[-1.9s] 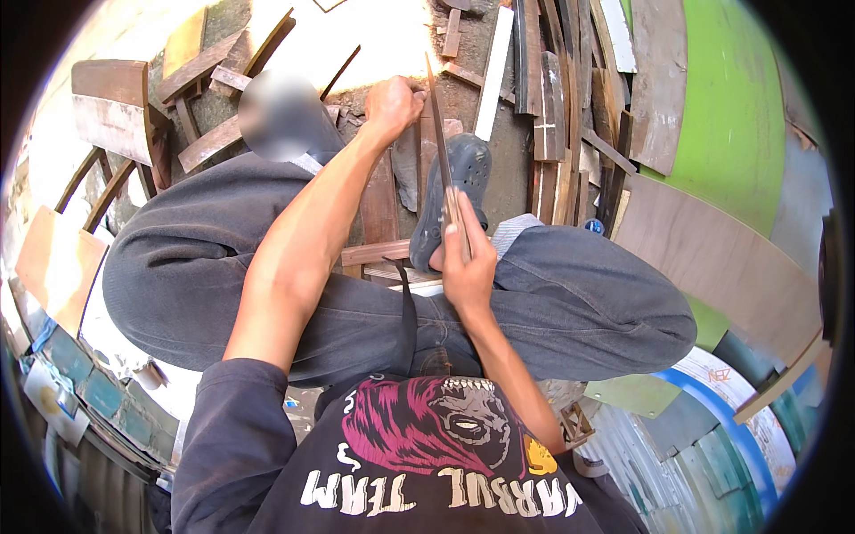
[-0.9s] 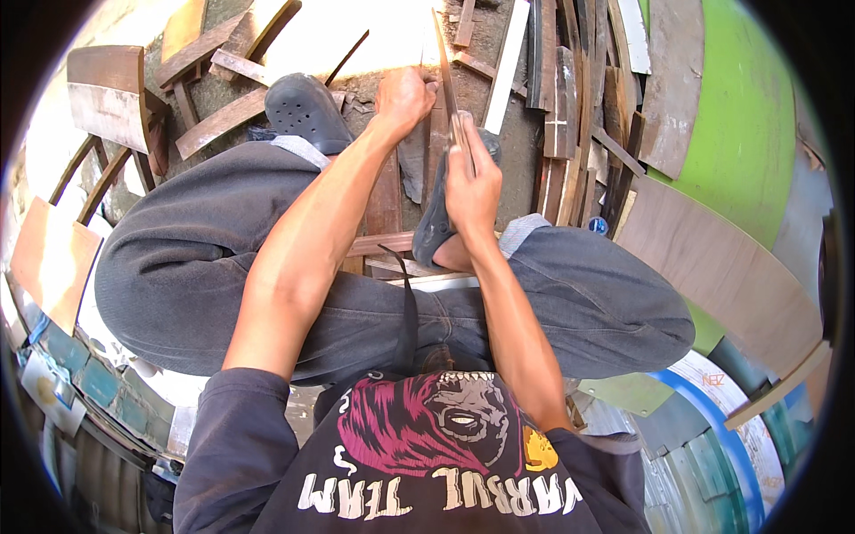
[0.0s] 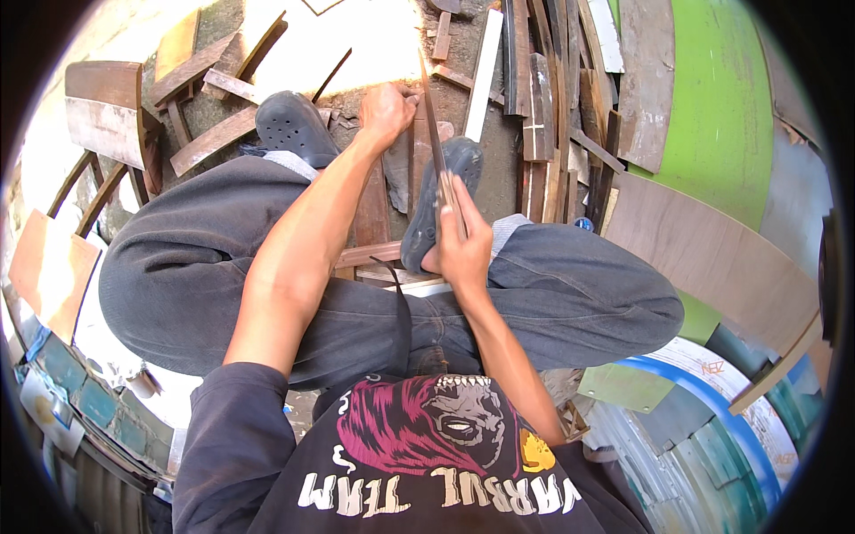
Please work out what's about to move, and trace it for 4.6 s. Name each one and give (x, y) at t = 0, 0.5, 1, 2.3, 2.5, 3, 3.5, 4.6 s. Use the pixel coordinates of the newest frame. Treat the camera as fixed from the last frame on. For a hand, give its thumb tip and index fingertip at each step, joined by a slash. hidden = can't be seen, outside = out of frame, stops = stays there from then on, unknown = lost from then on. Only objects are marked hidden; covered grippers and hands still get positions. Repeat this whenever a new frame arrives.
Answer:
hand saw with wooden handle: (438, 154) (442, 101) (436, 123) (410, 131) (410, 129) (472, 89) (539, 180) (526, 158)
brown wooden block with saw cuts: (419, 147) (424, 146) (417, 149) (405, 135) (405, 141) (409, 136) (437, 140) (435, 129)
left hand: (416, 98)/(411, 95) (434, 110)/(417, 99) (425, 139)/(408, 102) (404, 135)/(392, 101) (401, 139)/(388, 99) (425, 117)/(402, 88) (460, 126)/(441, 70) (432, 79)/(430, 72)
right hand: (450, 205)/(453, 177) (448, 141)/(460, 117) (454, 194)/(459, 164) (405, 194)/(428, 157) (412, 186)/(434, 151) (478, 168)/(492, 128) (534, 249)/(551, 208) (517, 252)/(536, 209)

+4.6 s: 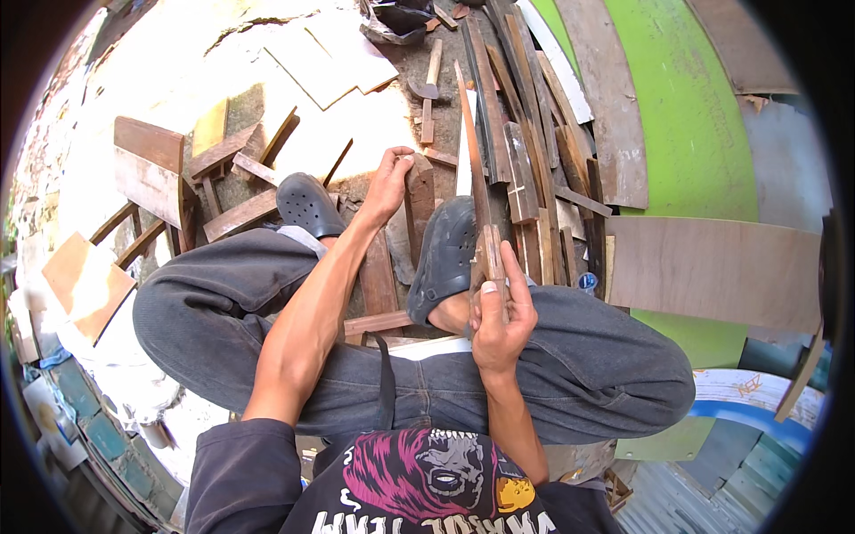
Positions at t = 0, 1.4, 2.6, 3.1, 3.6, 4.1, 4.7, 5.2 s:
hand saw with wooden handle: (482, 203) (449, 215) (458, 223) (449, 232) (428, 223) (420, 223) (419, 207) (430, 215)
brown wooden block with saw cuts: (421, 203) (415, 213) (426, 229) (418, 218) stops
left hand: (410, 159)/(410, 154) (403, 165)/(401, 171) (434, 194)/(415, 172) (421, 189)/(407, 172) (408, 188)/(406, 181) (409, 192)/(407, 184) stops
right hand: (489, 287)/(501, 247) (468, 275)/(475, 243) (482, 281)/(489, 247) (477, 292)/(481, 260) (444, 280)/(457, 253) (425, 287)/(440, 247) (432, 262)/(440, 221) (449, 275)/(455, 236)

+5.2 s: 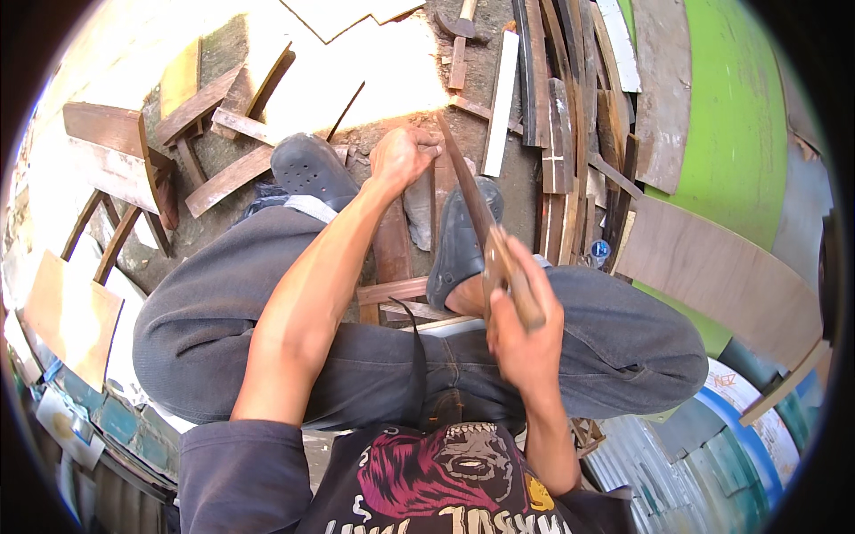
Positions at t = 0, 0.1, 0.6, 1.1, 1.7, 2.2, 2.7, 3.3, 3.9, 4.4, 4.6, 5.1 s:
hand saw with wooden handle: (481, 216) (477, 173) (463, 211) (475, 233) (474, 234) (478, 241) (458, 177) (459, 231) (484, 273) (576, 309) (570, 313) (571, 293)
brown wooden block with saw cuts: (445, 180) (447, 179) (433, 181) (430, 178) (435, 177) (437, 175) (441, 175) (435, 179) (428, 180) (428, 172) (428, 163) (463, 187)
left hand: (438, 150)/(432, 142) (440, 146)/(433, 138) (428, 148)/(421, 141) (423, 150)/(417, 139) (427, 154)/(422, 141) (426, 154)/(423, 142) (430, 151)/(428, 140) (424, 150)/(420, 141) (421, 145)/(414, 137) (449, 137)/(427, 114) (433, 118)/(419, 110) (494, 168)/(458, 112)
right hand: (499, 296)/(507, 246) (494, 234)/(498, 195) (482, 276)/(489, 222) (490, 290)/(494, 235) (497, 299)/(500, 245) (498, 297)/(498, 245) (477, 255)/(484, 212) (472, 294)/(478, 252) (495, 343)/(513, 293) (557, 383)/(588, 342) (556, 386)/(585, 347) (559, 361)/(584, 321)

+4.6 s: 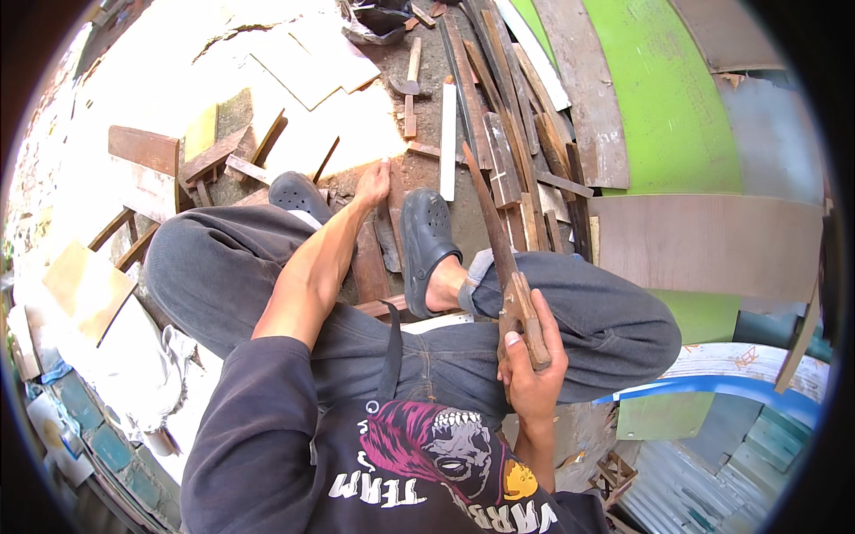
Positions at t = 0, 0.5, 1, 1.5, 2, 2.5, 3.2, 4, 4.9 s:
hand saw with wooden handle: (504, 256) (497, 235) (522, 203) (527, 183) (516, 177) (466, 162) (454, 179) (462, 179) (462, 191)
brown wooden block with saw cuts: (397, 203) (416, 203) (459, 176) (503, 245) (507, 240) (445, 227) (426, 205) (413, 203) (403, 200)
left hand: (395, 162)/(386, 161) (435, 179)/(406, 147) (468, 215)/(464, 140) (512, 283)/(529, 201) (518, 279)/(528, 239) (467, 285)/(475, 174) (456, 231)/(423, 168) (439, 223)/(401, 170) (442, 242)/(367, 166)
right hand: (512, 333)/(533, 292) (507, 305)/(522, 265) (476, 250)/(506, 206) (476, 258)/(515, 202) (470, 260)/(507, 203) (435, 242)/(448, 187) (436, 242)/(438, 201) (460, 231)/(475, 189) (440, 241)/(464, 198)

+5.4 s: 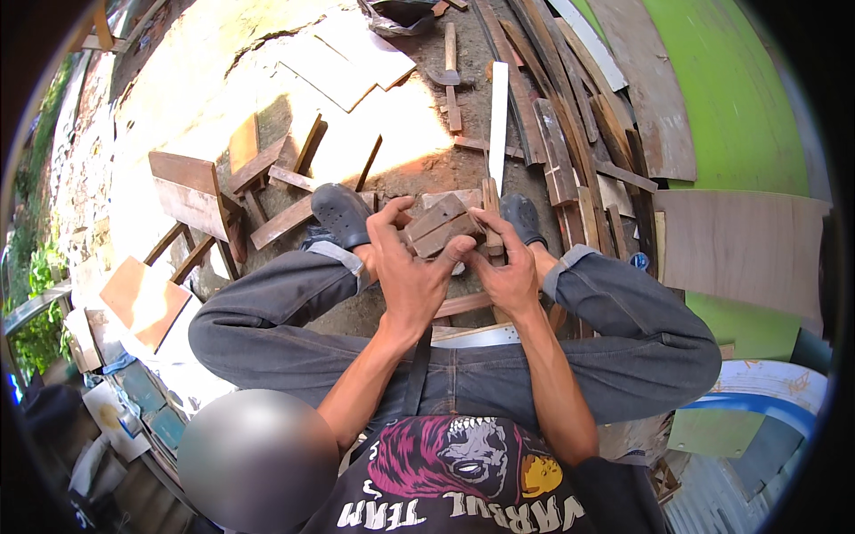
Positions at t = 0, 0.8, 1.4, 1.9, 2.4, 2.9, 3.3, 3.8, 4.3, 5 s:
hand saw with wooden handle: (489, 187) (502, 183) (526, 192) (475, 225) (445, 217) (430, 199) (459, 209) (450, 205) (444, 194) (551, 149)
brown wooden block with saw cuts: (441, 226) (450, 215) (460, 224) (458, 221) (444, 209) (450, 209) (458, 212) (463, 222) (426, 181) (461, 227)
left hand: (468, 239)/(405, 201) (489, 191)/(427, 175) (462, 158)/(427, 179) (439, 169)/(422, 157) (426, 169)/(420, 165) (432, 173)/(423, 170) (437, 161)/(433, 174) (430, 159)/(426, 172) (418, 121)/(403, 127) (440, 155)/(423, 172)
right hand: (458, 258)/(479, 209) (497, 233)/(513, 192) (531, 270)/(558, 218) (478, 291)/(507, 244) (462, 273)/(477, 230) (456, 248)/(459, 203) (478, 258)/(489, 221) (469, 246)/(474, 210) (467, 250)/(461, 237) (506, 194)/(529, 199)

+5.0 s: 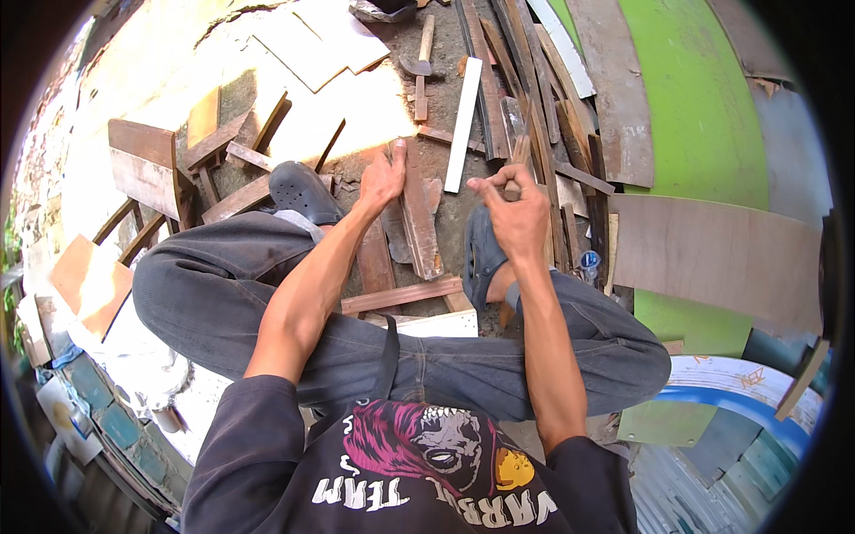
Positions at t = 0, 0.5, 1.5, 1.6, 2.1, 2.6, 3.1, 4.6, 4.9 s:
hand saw with wooden handle: (521, 144) (518, 156) (514, 157) (503, 154) (462, 144) (448, 139) (456, 140) (442, 170) (437, 169)
brown wooden block with saw cuts: (417, 216) (473, 187) (470, 183) (460, 184) (417, 169) (405, 172) (410, 173) (419, 167) (417, 168)
flat grey stone slab: (402, 227) (402, 227) (406, 153) (404, 156) (390, 171) (386, 178) (391, 176) (378, 180) (378, 180)
left hand: (403, 143)/(382, 160) (438, 151)/(416, 155) (401, 186)/(412, 129) (397, 187)/(405, 127) (388, 200)/(387, 138) (387, 203)/(382, 153) (389, 203)/(385, 149) (402, 134)/(408, 144) (399, 137)/(402, 144)
right hand: (473, 183)/(494, 190) (463, 204)/(481, 200) (460, 205)/(477, 206) (447, 206)/(464, 204) (409, 198)/(422, 194) (401, 194)/(413, 188) (406, 199)/(419, 192) (446, 212)/(468, 185) (446, 217)/(468, 189)

